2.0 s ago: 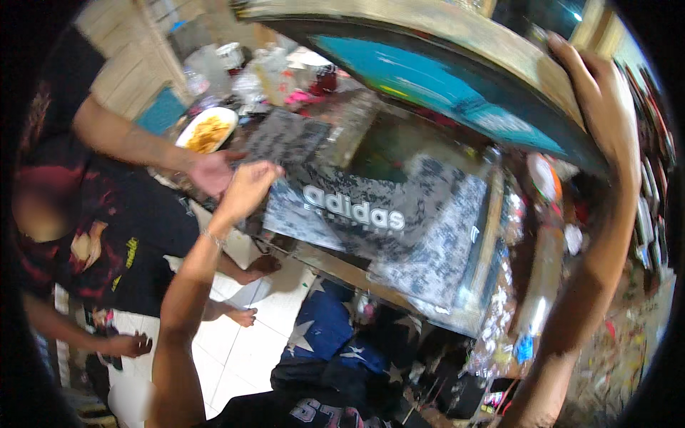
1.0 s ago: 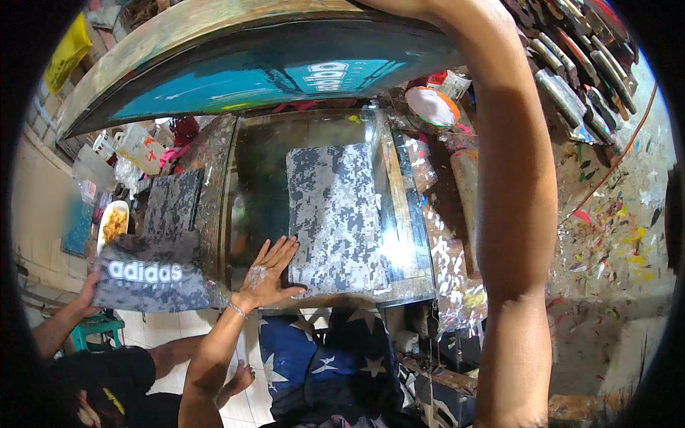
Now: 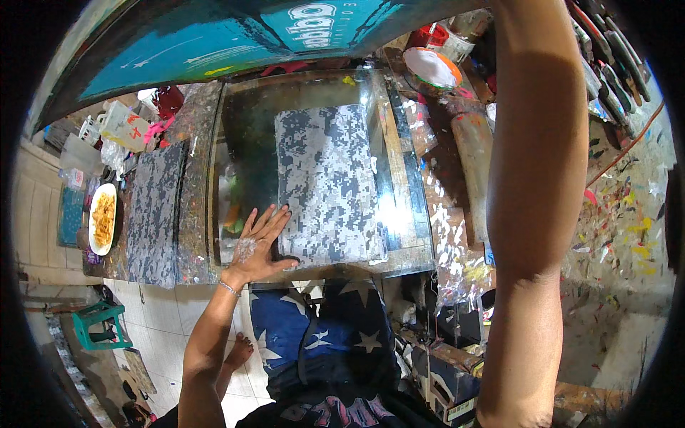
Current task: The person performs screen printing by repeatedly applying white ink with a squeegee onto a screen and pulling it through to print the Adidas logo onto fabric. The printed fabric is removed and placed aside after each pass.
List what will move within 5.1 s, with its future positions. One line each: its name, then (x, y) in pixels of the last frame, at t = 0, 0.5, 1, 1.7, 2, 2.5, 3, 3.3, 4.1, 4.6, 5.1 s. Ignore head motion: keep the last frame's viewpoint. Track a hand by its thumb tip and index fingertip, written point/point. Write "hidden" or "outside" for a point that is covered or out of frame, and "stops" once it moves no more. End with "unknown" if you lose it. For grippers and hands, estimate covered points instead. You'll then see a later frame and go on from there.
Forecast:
wooden screen-printing frame with teal mesh: (237, 40) (233, 43) (272, 174) (279, 173) stops
small wooden squeegee: hidden hidden (335, 250) (342, 219) (338, 226) (335, 255) (344, 257) (345, 181) (333, 105) (347, 239) (346, 238)

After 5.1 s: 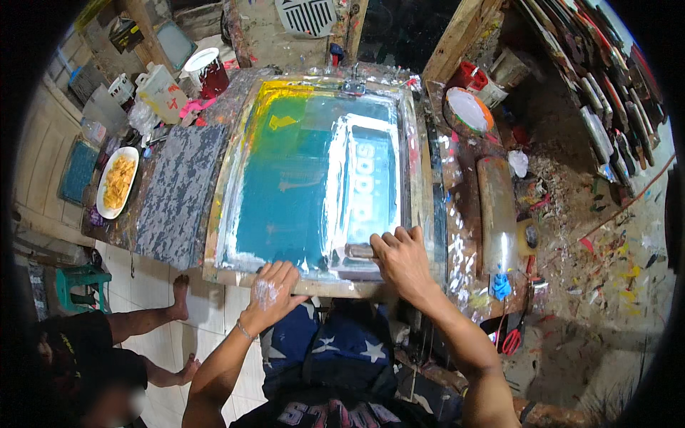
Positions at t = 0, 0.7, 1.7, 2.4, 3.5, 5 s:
wooden screen-printing frame with teal mesh: (316, 178) (316, 178) (316, 178) (316, 178) (324, 152) (327, 50)
small wooden squeegee: (374, 251) (363, 119) (370, 268) (373, 117) (404, 215) outside
gray camouflage fabric piece: hidden hidden hidden hidden (359, 279) (172, 223)
left hand: (304, 298)/(294, 278) (301, 309)/(291, 290) (305, 297)/(293, 279) (300, 306)/(292, 288) (294, 263)/(273, 213) (111, 196)/(111, 181)
right hand: (377, 253)/(378, 245) (349, 126)/(358, 113) (377, 266)/(374, 255) (370, 124)/(370, 112) (384, 230)/(415, 207) outside

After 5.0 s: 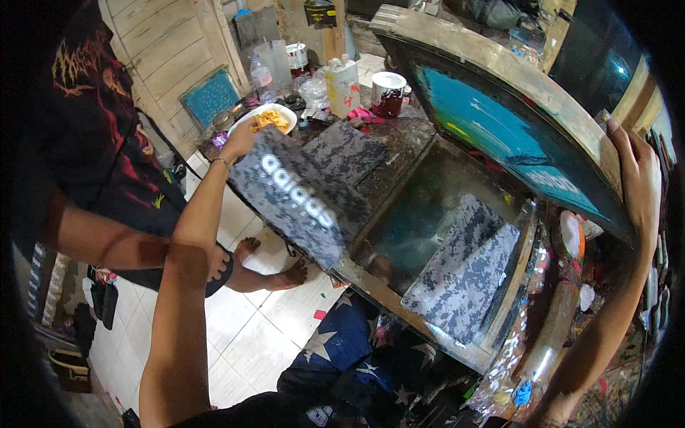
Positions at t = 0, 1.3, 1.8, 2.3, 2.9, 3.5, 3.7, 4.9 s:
wooden screen-printing frame with teal mesh: (503, 139) hidden hidden (502, 127) (487, 181) (441, 232) stops
small wooden squeegee: (607, 122) hidden hidden hidden (560, 235) (462, 290) (456, 305) (460, 288)
left hand: (252, 136)/(257, 124) (401, 297)/(427, 259) (403, 295)/(428, 259) (404, 296)/(426, 257) (413, 209)/(432, 136) (371, 311)/(377, 291) (367, 313)/(375, 292) (360, 318)/(367, 299)

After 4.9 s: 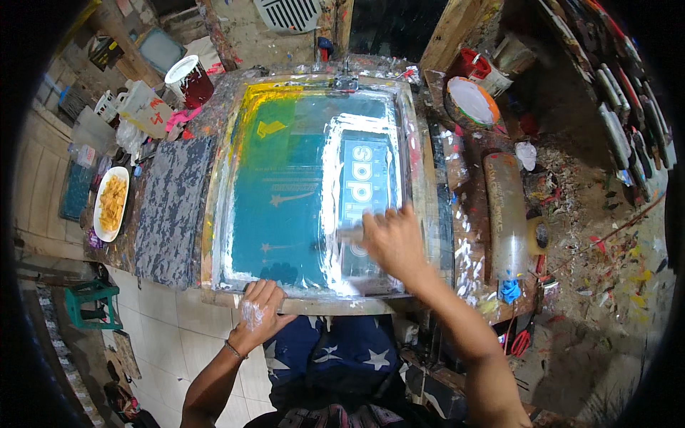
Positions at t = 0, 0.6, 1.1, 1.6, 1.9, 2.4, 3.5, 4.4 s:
wooden screen-printing frame with teal mesh: (310, 187) (310, 187) (310, 187) (310, 187) (310, 187) (302, 110) (321, 42) (309, 50)
small wooden squeegee: (366, 235) (371, 268) (372, 146) (365, 200) (366, 279) (444, 104) outside outside
gray camouflage fabric piece: (357, 209) (357, 209) (357, 209) (357, 209) (357, 209) (357, 209) (364, 208) (182, 231)
left hand: (292, 317)/(282, 299) (296, 310)/(282, 293) (294, 316)/(282, 299) (291, 320)/(282, 301) (297, 310)/(282, 293) (217, 230)/(172, 183) (332, 289)/(311, 290) (138, 194)/(123, 180)
right hand: (357, 233)/(371, 220) (365, 278)/(372, 264) (360, 153)/(371, 145) (354, 204)/(369, 190) (360, 289)/(370, 278) (395, 135)/(485, 136) outside outside

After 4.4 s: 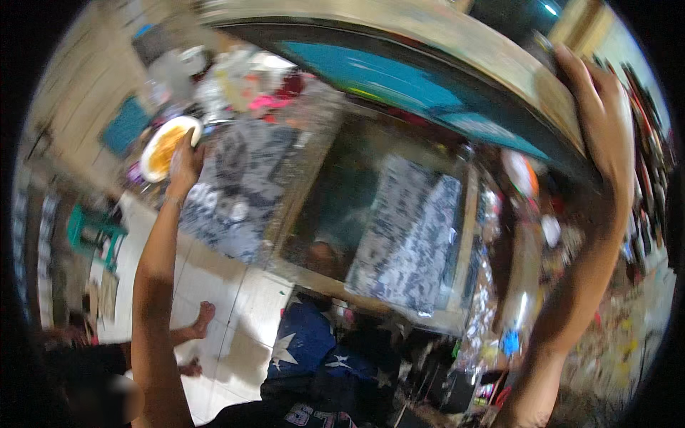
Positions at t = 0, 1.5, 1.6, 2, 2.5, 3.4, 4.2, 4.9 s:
wooden screen-printing frame with teal mesh: (412, 91) hidden (412, 89) (384, 200) (372, 205) stops
small wooden squeegee: (548, 47) hidden hidden (422, 292) (406, 283) (430, 155) (402, 284) (441, 175)
left hand: (204, 150)/(194, 131) (360, 282)/(373, 237) (360, 263)/(365, 216) (309, 292)/(319, 261) (319, 307)/(319, 286) (310, 318)/(309, 298) (316, 309)/(314, 290) (312, 312)/(310, 293)

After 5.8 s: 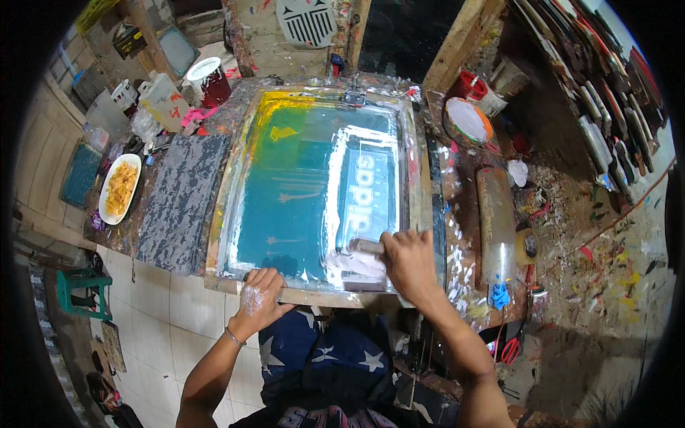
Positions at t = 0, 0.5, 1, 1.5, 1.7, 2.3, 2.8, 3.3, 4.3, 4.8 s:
small wooden squeegee: (379, 249) (355, 143) (354, 258) (364, 265) (365, 213) (352, 220) (348, 161) (366, 270) (373, 141) (367, 240)
right hand: (386, 249)/(384, 241) (352, 148)/(351, 141) (362, 255)/(353, 249) (372, 261)/(366, 254) (372, 210)/(367, 202) (356, 218)/(352, 205) (352, 165)/(347, 157) (377, 267)/(371, 260) (375, 139)/(373, 134) (376, 235)/(369, 227)

